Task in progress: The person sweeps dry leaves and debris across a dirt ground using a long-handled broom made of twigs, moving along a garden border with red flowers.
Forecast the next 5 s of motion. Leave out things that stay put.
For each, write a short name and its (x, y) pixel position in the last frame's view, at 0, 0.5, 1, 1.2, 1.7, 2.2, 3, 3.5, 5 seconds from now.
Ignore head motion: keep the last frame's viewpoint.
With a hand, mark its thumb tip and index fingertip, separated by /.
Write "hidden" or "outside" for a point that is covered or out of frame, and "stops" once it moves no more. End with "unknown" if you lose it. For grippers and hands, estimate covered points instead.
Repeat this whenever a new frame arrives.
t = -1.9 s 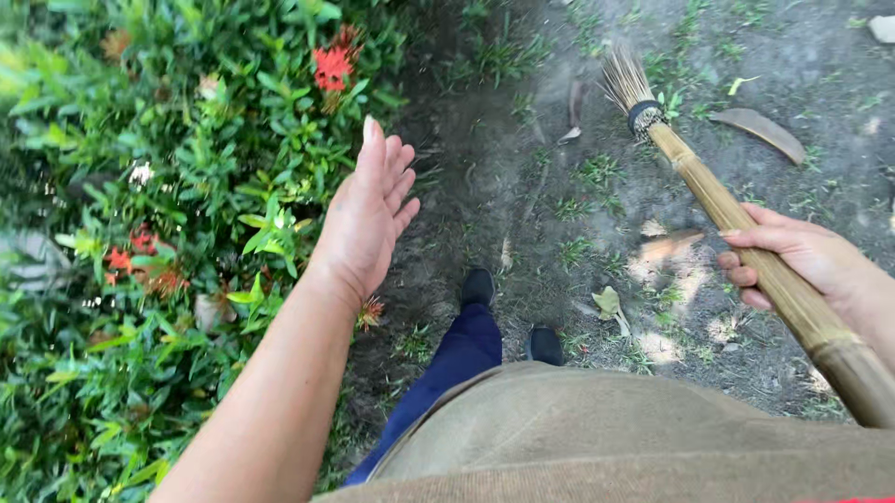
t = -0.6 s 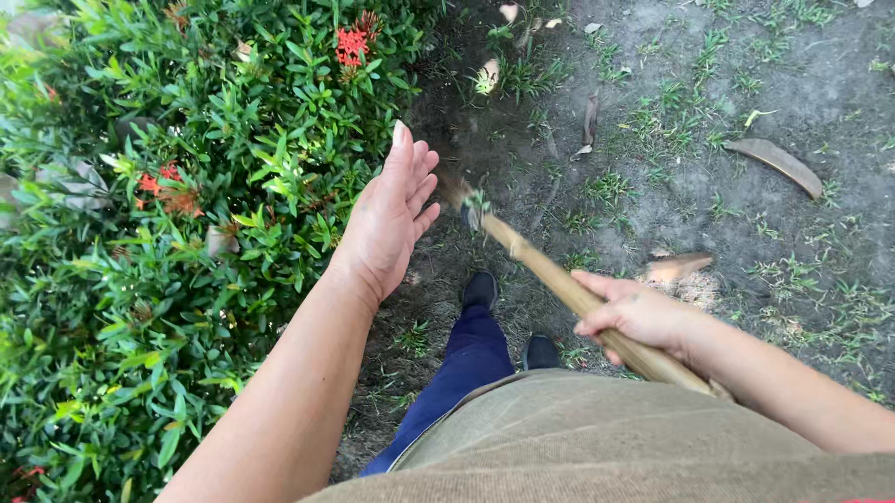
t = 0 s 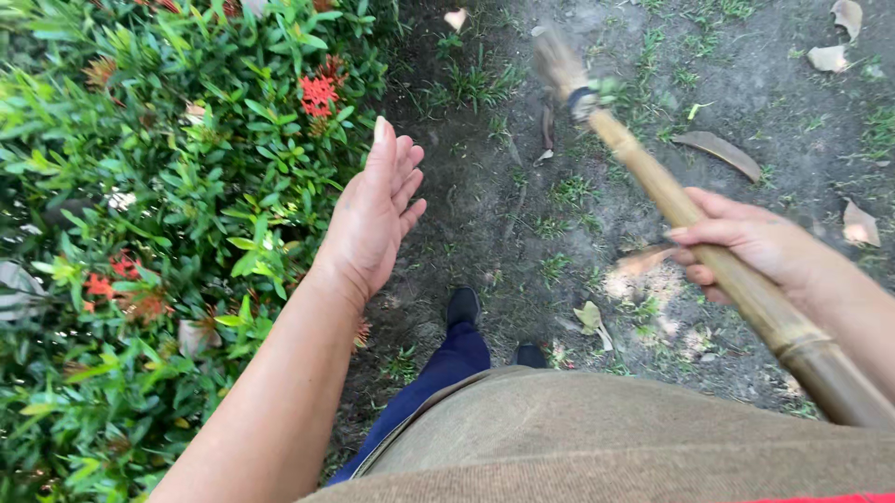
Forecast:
twig broom with bamboo handle: (677, 207) (502, 219) (655, 127) (549, 134) (660, 89) (625, 28) outside (607, 7) (551, 22)
left hand: (376, 129)/(406, 144) (288, 85)/(327, 112) (354, 30)/(388, 72) outside/(399, 24) outside outside outside outside outside
right hand: (677, 237)/(658, 199) (501, 242)/(501, 209) (650, 147)/(639, 115) (546, 150)/(533, 120) (663, 105)/(647, 92) (632, 33)/(614, 25) outside (620, 4)/(602, 12) (557, 16)/(546, 22)

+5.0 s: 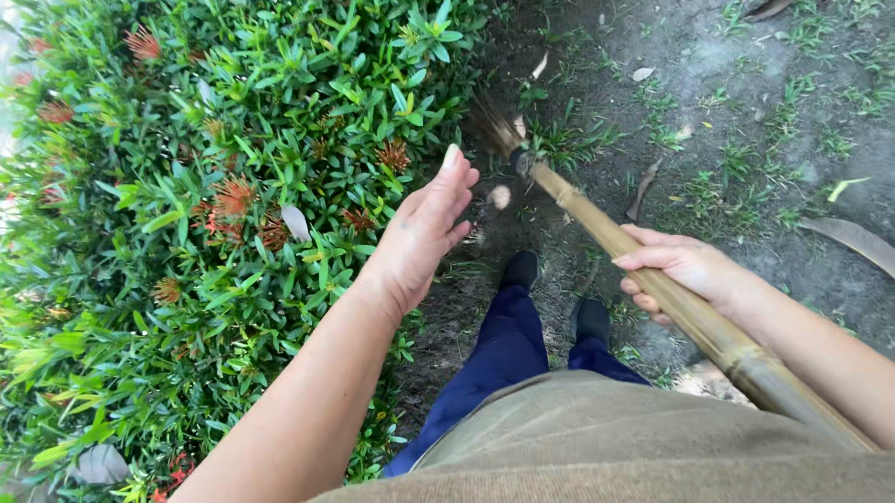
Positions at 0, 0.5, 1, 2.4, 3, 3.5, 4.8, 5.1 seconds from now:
twig broom with bamboo handle: (615, 243) (575, 258) (614, 259) (680, 267) (675, 261) (557, 202) (599, 257) (763, 236)
left hand: (448, 158)/(466, 167) (474, 159)/(488, 168) (456, 156)/(472, 164) (481, 143)/(488, 156) (482, 151)/(497, 170) (403, 142)/(422, 161) (483, 77)/(493, 111) (487, 86)/(497, 114)
right hand: (619, 257)/(613, 225) (576, 267)/(560, 240) (639, 279)/(612, 250) (719, 333)/(705, 274) (698, 308)/(682, 257) (554, 213)/(537, 187) (610, 279)/(603, 250) (774, 270)/(753, 231)

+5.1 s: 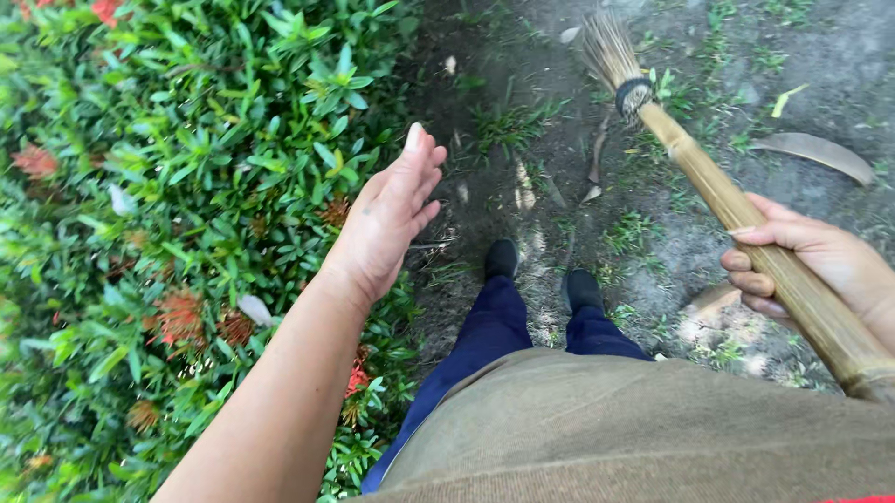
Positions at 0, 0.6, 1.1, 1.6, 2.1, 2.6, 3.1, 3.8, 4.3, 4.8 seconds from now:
twig broom with bamboo handle: (724, 201) (590, 214) (604, 242) (541, 238) (494, 226) (582, 186) (665, 110) (714, 1) outside outside
left hand: (411, 137)/(433, 144) (411, 172)/(426, 172) (399, 165)/(421, 164) (358, 156)/(388, 163) (364, 91)/(396, 114) (350, 34)/(391, 65) outside outside outside outside
right hand: (742, 237)/(713, 196) (593, 235)/(586, 198) (634, 275)/(604, 225) (561, 256)/(532, 227) (494, 241)/(495, 213) (609, 228)/(594, 200) (679, 134)/(659, 111) (725, 14)/(699, 7) outside outside

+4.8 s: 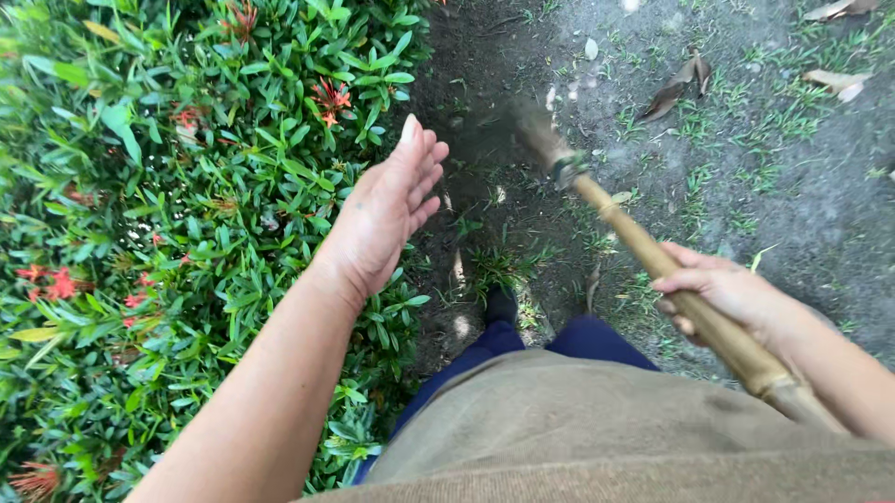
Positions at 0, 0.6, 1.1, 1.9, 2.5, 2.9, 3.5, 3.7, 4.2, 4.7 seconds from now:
twig broom with bamboo handle: (654, 258) (588, 208) (743, 92) outside outside outside outside outside outside outside
left hand: (406, 129)/(430, 139) (421, 40)/(431, 76) outside outside outside outside outside outside outside outside
right hand: (660, 288)/(657, 248) (594, 230)/(574, 190) (764, 125)/(737, 90) (791, 20)/(764, 7) (621, 13)/outside outside outside outside outside outside

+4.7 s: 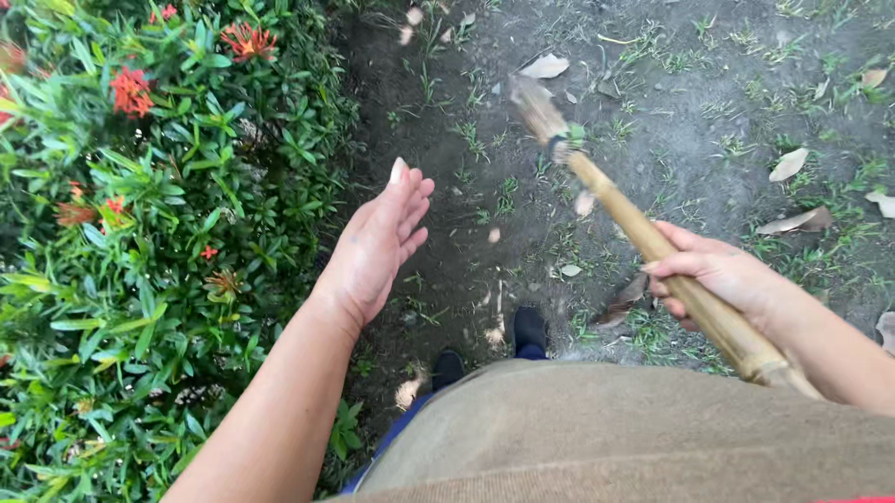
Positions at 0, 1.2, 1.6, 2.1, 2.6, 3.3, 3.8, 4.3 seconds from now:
twig broom with bamboo handle: (643, 235) (471, 154) (544, 121) (418, 128) (546, 56) (611, 11) (478, 28) outside
left hand: (397, 166)/(416, 174) outside/(373, 47) outside/(337, 41) outside/(302, 9) outside/(333, 4) outside outside outside
right hand: (648, 267)/(640, 228) (473, 171)/(470, 142) (537, 139)/(544, 115) (407, 139)/(414, 114) (537, 74)/(547, 49) (601, 26)/(605, 12) (471, 34)/(469, 26) outside

